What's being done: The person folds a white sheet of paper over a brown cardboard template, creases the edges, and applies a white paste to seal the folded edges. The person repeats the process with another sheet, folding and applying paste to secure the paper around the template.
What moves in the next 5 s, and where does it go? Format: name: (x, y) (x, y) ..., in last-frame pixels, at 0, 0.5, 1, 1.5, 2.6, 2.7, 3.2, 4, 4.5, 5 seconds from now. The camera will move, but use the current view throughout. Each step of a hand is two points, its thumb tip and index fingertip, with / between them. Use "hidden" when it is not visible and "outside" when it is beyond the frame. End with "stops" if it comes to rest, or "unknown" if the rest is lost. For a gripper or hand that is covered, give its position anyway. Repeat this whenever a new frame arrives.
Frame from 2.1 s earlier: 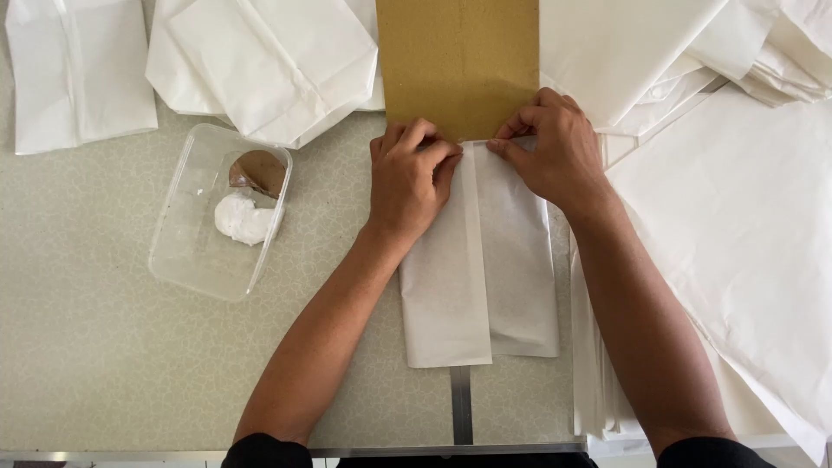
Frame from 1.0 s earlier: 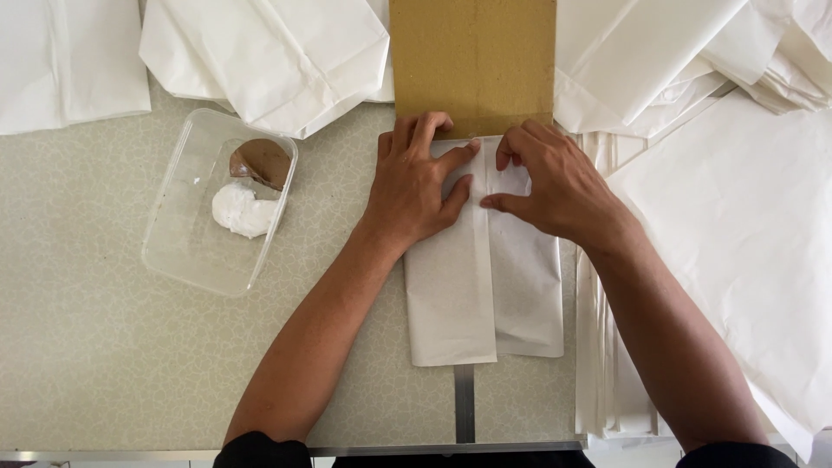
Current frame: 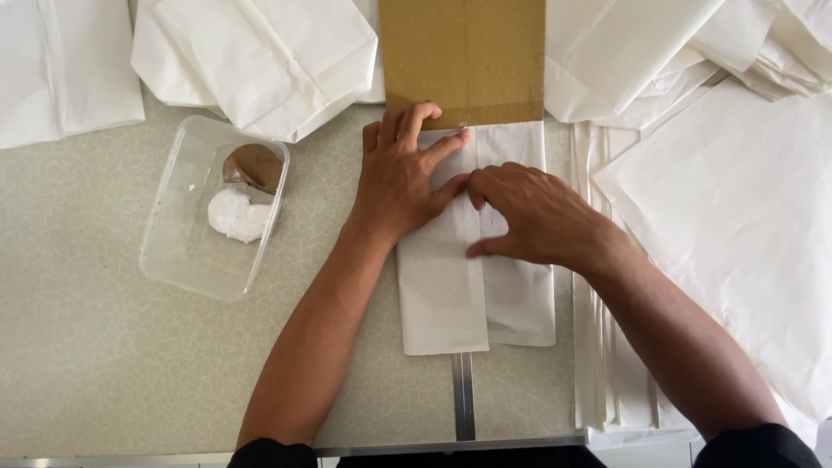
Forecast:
left hand: (476, 175)/(462, 140) (472, 174)/(462, 139) (465, 177)/(460, 139) (468, 176)/(462, 135) (447, 176)/(442, 141) (447, 170)/(440, 144) (444, 140)/(447, 148) (445, 156)/(442, 107) stops
right hand: (472, 260)/(477, 207) (490, 328)/(479, 236) (478, 355)/(459, 264) (480, 353)/(455, 263) (465, 190)/(475, 136) (476, 168)/(483, 144) (485, 142)/(483, 146) (489, 141)/(489, 145) (459, 134)/(511, 95) (458, 176)/(505, 116)

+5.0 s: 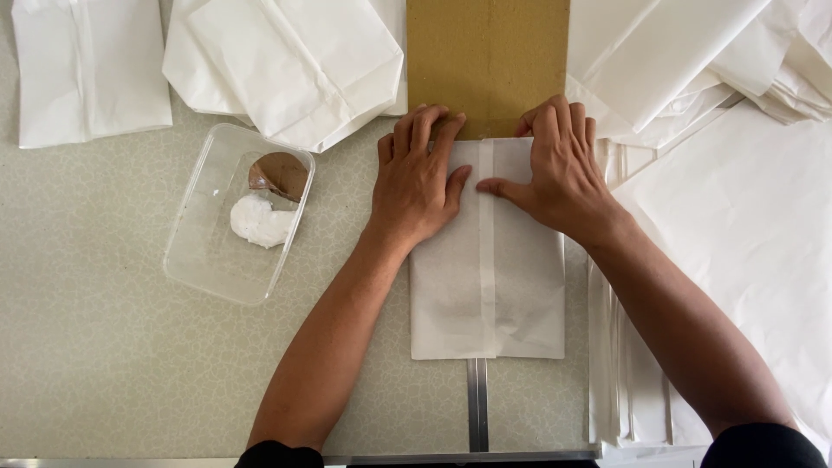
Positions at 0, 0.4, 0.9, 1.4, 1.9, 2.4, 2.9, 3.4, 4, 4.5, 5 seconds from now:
white paper sheet folded into a sleeve: (487, 248) (487, 246) (484, 250) (485, 250) (483, 249) (483, 248) (484, 249) (483, 248) (472, 242) (475, 256) (482, 263)
left hand: (466, 169)/(459, 120) (465, 169)/(460, 120) (466, 171)/(463, 122) (465, 172)/(462, 123) (466, 172)/(462, 125) (466, 171)/(459, 123) (466, 170)/(460, 122) (480, 180)/(462, 122) (470, 175)/(456, 114) (475, 187)/(454, 132) (456, 158)/(426, 104)
right hand: (476, 189)/(525, 132) (476, 261)/(518, 201) (482, 309)/(510, 257) (477, 349)/(504, 285) (461, 339)/(483, 275) (439, 382)/(431, 281) (425, 414)/(403, 348) (504, 261)/(500, 250) (528, 338)/(523, 237) (527, 252)/(537, 175) (535, 158)/(573, 96)

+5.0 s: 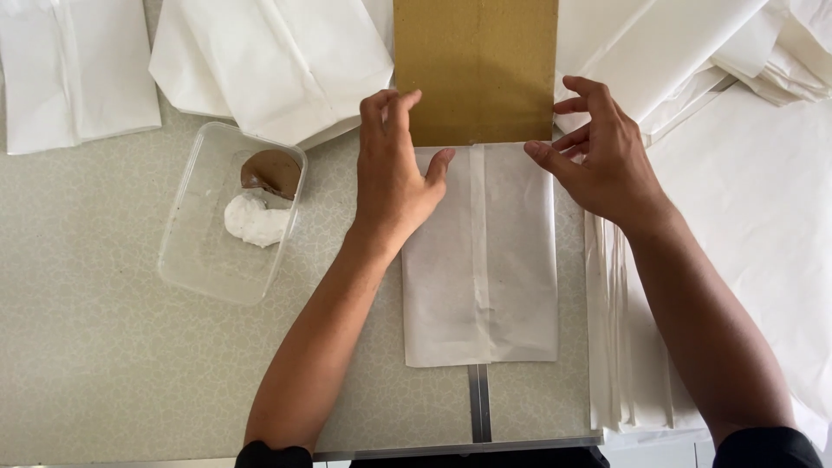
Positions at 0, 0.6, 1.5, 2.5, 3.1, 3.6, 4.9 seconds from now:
white paper sheet folded into a sleeve: (478, 254) (469, 266) (486, 280) (536, 249) (553, 117) (503, 167) (505, 182)
brown cardboard template: (474, 69) (481, 74) (507, 71) (517, 25) (521, 370) (508, 374) (504, 373)
left hand: (450, 149)/(417, 95) (447, 152)/(401, 89) (425, 105)/(404, 86) (450, 121)/(480, 126) (448, 128)/(490, 145) (455, 173)/(453, 172) (461, 162)/(468, 141)
right hand: (529, 146)/(565, 82) (545, 148)/(575, 102) (589, 109)/(601, 109) outside/(707, 46) (407, 340)/(433, 331) (409, 344)/(407, 315) (507, 66)/(510, 50)

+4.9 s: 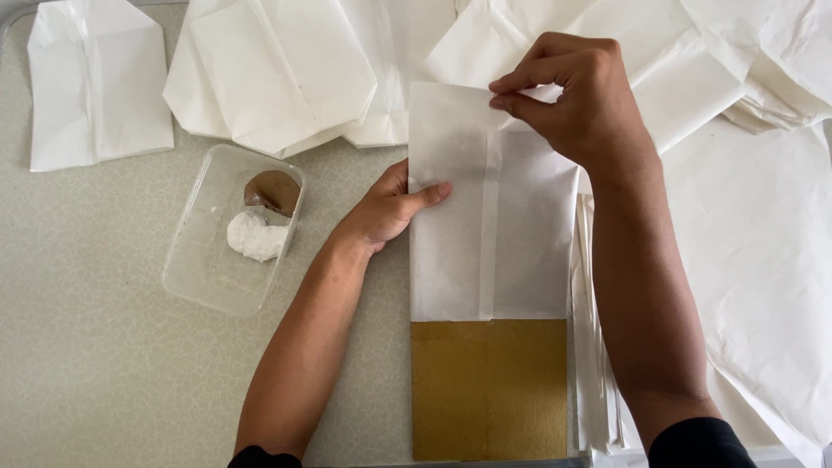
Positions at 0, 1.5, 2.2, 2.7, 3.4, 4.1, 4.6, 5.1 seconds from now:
brown cardboard template: (489, 390) (490, 389) (490, 385) (487, 386) (487, 386) (477, 389) stops
left hand: (449, 186)/(458, 166) (450, 190)/(458, 169) (472, 143)/(425, 98) (478, 158)/(458, 105) (481, 158)/(465, 100) (487, 169)/(457, 95) (497, 176)/(460, 95) (488, 169)/(459, 87)
right hand: (491, 100)/(493, 86) (528, 104)/(543, 83) (505, 117)/(523, 113) (489, 117)/(516, 136) (494, 113)/(508, 127) (481, 118)/(509, 143) (477, 123)/(510, 149) (471, 130)/(485, 139)

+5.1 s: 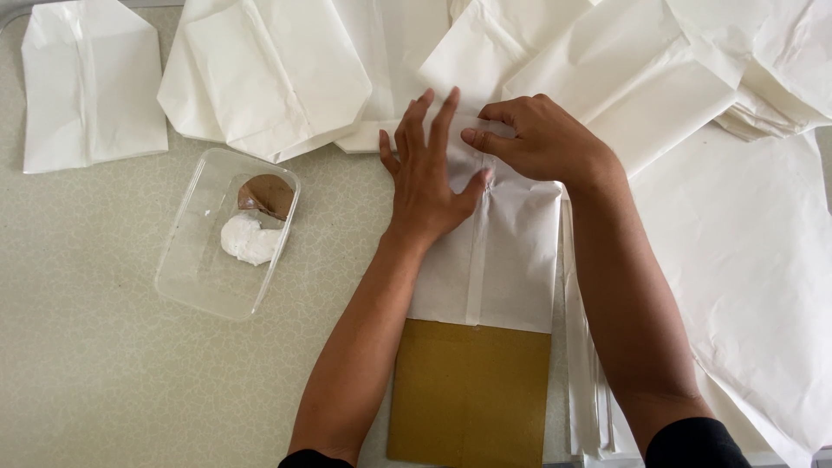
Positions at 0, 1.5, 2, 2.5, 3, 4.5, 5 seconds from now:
white paper sheet folded into a sleeve: (485, 224) (483, 218) (475, 216) (477, 215) (480, 210) (479, 206) (474, 217)
brown cardboard template: (471, 394) (474, 389) (456, 383) (453, 383) (474, 382) (484, 365) (485, 383)
left hand: (486, 174)/(457, 93) (462, 190)/(451, 165) (400, 179)/(399, 147) (414, 170)/(398, 156) (538, 240)/(549, 214) (493, 235)/(455, 200) (431, 177)/(422, 143)
right hand: (469, 135)/(483, 144) (476, 158)/(481, 120) (483, 158)/(475, 135) (485, 154)/(478, 130) (484, 147)/(478, 119) (474, 167)/(486, 160) (478, 176)/(459, 154)

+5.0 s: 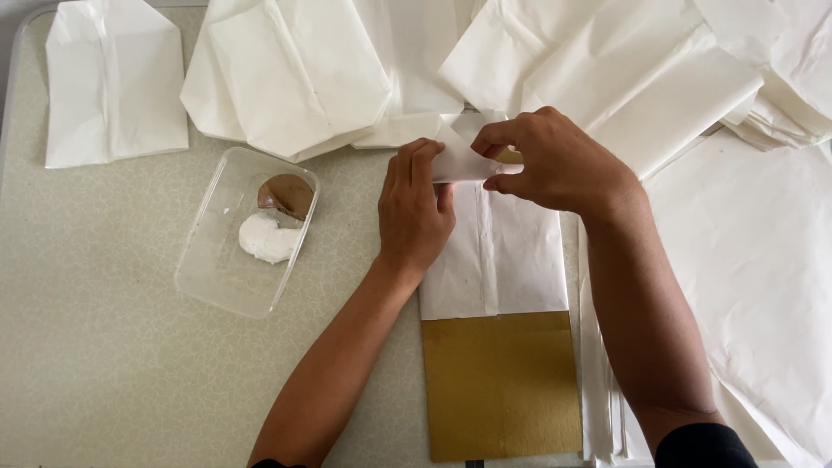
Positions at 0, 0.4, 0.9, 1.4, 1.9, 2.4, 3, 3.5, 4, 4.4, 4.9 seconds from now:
brown cardboard template: (501, 386) (500, 387) (503, 390) (504, 393) (504, 393) (504, 393) (504, 393) (504, 393) (497, 391) (491, 387) (481, 386)
left hand: (448, 180)/(440, 147) (447, 179)/(432, 157) (451, 189)/(449, 172) (459, 189)/(456, 186) (476, 212)/(466, 214) (475, 211)/(470, 215) (454, 193)/(441, 142) (445, 184)/(433, 156) (512, 243)/(505, 232) (500, 234)/(503, 223) (467, 205)/(458, 204)
right hand: (496, 181)/(477, 159) (527, 176)/(560, 96) (527, 186)/(525, 167) (533, 184)/(522, 174) (526, 190)/(522, 185) (502, 221)/(524, 213) (507, 189)/(538, 125) (484, 142)/(494, 136) (465, 138)/(486, 148) (442, 178)/(498, 198) (447, 204)/(490, 217)

